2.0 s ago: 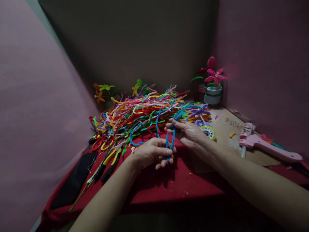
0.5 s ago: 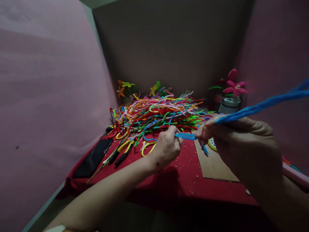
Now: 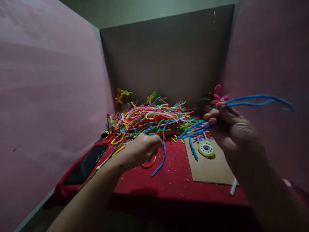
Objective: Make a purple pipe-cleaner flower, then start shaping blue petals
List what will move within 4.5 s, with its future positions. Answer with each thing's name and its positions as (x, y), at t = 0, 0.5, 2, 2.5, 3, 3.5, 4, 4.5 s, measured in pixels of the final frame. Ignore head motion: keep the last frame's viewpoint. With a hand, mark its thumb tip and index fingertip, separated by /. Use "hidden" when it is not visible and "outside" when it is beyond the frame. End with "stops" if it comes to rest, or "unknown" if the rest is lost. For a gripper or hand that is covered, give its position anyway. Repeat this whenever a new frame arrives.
pair of blue pipe cleaners: (220, 111) (196, 119) (179, 129) (182, 132) (181, 134) (175, 145) (179, 155) (184, 155)
left hand: (157, 145)/(158, 150) (167, 150)/(169, 147) (169, 151)/(167, 157) (176, 146)/(175, 146) (168, 145)/(170, 149) (157, 161)/(162, 165) (161, 175)/(168, 178) (169, 171)/(170, 179)
right hand: (222, 105)/(224, 105) (194, 115)/(198, 113) (175, 131)/(173, 134) (182, 124)/(183, 126) (186, 123)/(188, 122) (187, 123)/(190, 123) (190, 124)/(191, 123) (195, 121)/(199, 122)

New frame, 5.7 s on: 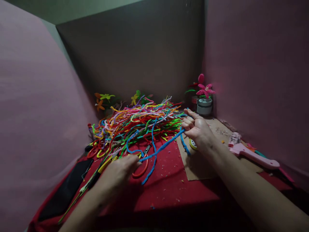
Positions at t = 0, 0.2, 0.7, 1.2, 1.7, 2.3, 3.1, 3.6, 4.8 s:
pair of blue pipe cleaners: (168, 142) (168, 146) (170, 144) (151, 136) (167, 143) (169, 146) (150, 136) (161, 139) (159, 140)
left hand: (139, 164)/(139, 167) (154, 144)/(156, 139) (161, 150)/(165, 151) (151, 138)/(153, 141) (160, 149)/(163, 145) (166, 141)/(168, 150) (153, 139)/(150, 146) (162, 139)/(163, 146) (160, 143)/(160, 144)
right hand: (187, 111)/(188, 111) (183, 114)/(183, 114) (180, 119)/(183, 119) (176, 120)/(175, 122) (172, 127)/(174, 126) (170, 127)/(170, 129) (201, 106)/(201, 107) (160, 136)/(159, 138) (160, 143)/(157, 140)

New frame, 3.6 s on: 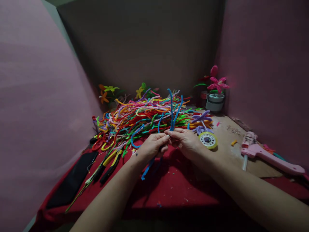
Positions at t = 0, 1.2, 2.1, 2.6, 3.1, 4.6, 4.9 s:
left hand: (170, 136)/(170, 143) (167, 140)/(167, 140) (166, 138)/(162, 135) (163, 136)/(161, 136) stops
right hand: (168, 132)/(167, 134) (168, 139)/(165, 136) (168, 140)/(168, 138) (167, 139)/(165, 135) (167, 136)/(164, 138) (167, 144)/(163, 140) (167, 140)/(162, 135)

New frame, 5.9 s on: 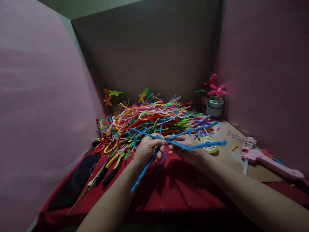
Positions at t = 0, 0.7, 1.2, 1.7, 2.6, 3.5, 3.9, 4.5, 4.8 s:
pair of blue pipe cleaners: (167, 140) (170, 140) (170, 142) (169, 144) (168, 144) (170, 145) (175, 138) (177, 143) (178, 141)
left hand: (166, 141)/(165, 141) (171, 139)/(170, 141) (161, 132)/(165, 133) (162, 131)/(164, 133) (166, 134)/(168, 137) (149, 127)/(155, 129) (143, 123)/(143, 120) (178, 136)/(184, 133) (179, 130)/(182, 127)
right hand: (173, 143)/(167, 138) (171, 139)/(173, 141) (170, 140)/(171, 141) (169, 143)/(168, 143) (168, 146)/(170, 147) (169, 145)/(171, 143) (174, 138)/(175, 135) (174, 146)/(173, 144) (172, 147)/(173, 147)

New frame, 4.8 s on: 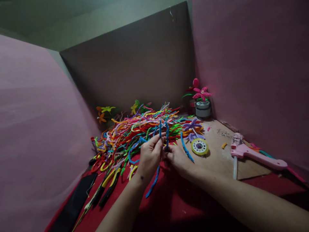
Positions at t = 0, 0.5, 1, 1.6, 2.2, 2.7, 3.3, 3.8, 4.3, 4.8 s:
pair of blue pipe cleaners: (167, 149) (161, 144) (161, 150) (162, 147) (169, 152) (172, 150) (179, 146) (174, 149) (158, 141) (159, 144)
left hand: (165, 139)/(169, 135) (162, 136)/(164, 138) (156, 135)/(159, 137) (161, 150)/(164, 151) (166, 155)/(168, 163) (165, 163)/(165, 173) (158, 170)/(157, 180) (176, 155)/(178, 162) (159, 139)/(163, 137) (156, 140)/(159, 137)
right hand: (163, 156)/(164, 155) (159, 155)/(161, 158) (156, 152)/(161, 160) (162, 143)/(158, 147) (176, 124)/(175, 126) (182, 118)/(179, 118) (199, 111)/(196, 111) (184, 121)/(181, 123) (170, 138)/(166, 137) (158, 146)/(160, 149)

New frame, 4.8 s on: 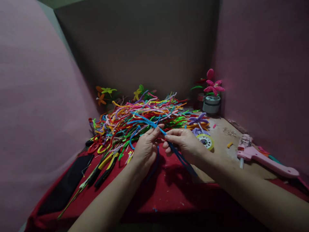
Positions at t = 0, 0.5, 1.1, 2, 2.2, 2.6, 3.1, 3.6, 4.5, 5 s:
pair of blue pipe cleaners: (164, 133) (163, 135) (164, 134) (165, 136) (165, 137) (166, 137) (169, 137) (168, 139) (164, 145) (170, 144)
left hand: (161, 129)/(164, 126) (160, 132)/(159, 129) (161, 131)/(161, 135) (163, 137)/(164, 139) (164, 136)/(163, 143) (165, 136)/(161, 145) (163, 143)/(164, 143) (163, 147)/(172, 139) (166, 144)/(157, 152) (168, 145)/(170, 147)
right hand: (163, 136)/(164, 139) (164, 137)/(164, 139) (166, 140)/(168, 137) (168, 137)/(167, 141) (167, 140)/(169, 144) (168, 139)/(169, 142) (171, 138)/(172, 141) (170, 140)/(171, 142) (172, 150)/(168, 154) (171, 143)/(173, 152)

